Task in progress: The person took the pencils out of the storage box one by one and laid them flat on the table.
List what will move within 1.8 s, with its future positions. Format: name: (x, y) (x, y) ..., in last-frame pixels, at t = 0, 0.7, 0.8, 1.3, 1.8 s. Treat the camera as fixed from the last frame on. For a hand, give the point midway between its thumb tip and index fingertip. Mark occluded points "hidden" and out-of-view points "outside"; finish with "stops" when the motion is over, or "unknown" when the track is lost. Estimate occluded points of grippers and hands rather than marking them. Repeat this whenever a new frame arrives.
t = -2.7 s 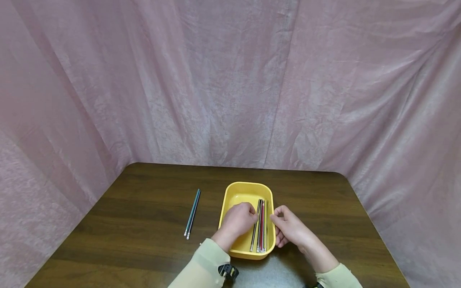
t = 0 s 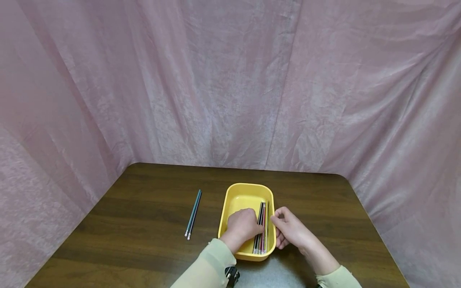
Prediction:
black pencil: (258, 228) (258, 228) (258, 228) (255, 226) (253, 215)
left hand: (255, 227) (255, 228) (255, 228) (253, 225) (250, 213)

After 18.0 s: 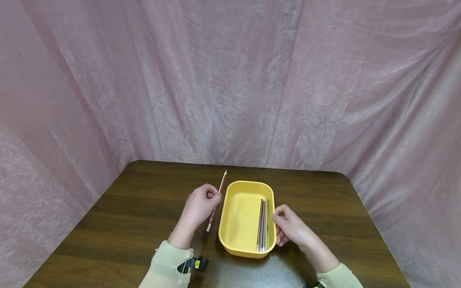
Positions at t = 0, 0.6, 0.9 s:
red pencil: (217, 201) (205, 202) hidden
left hand: (216, 197) (204, 197) unknown

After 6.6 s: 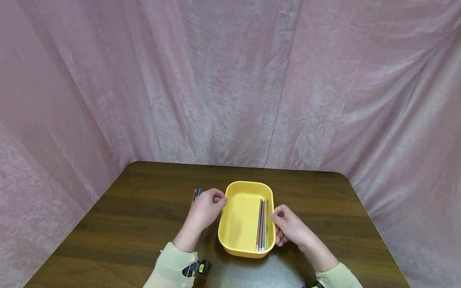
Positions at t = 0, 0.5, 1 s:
left hand: (223, 198) (236, 203) unknown

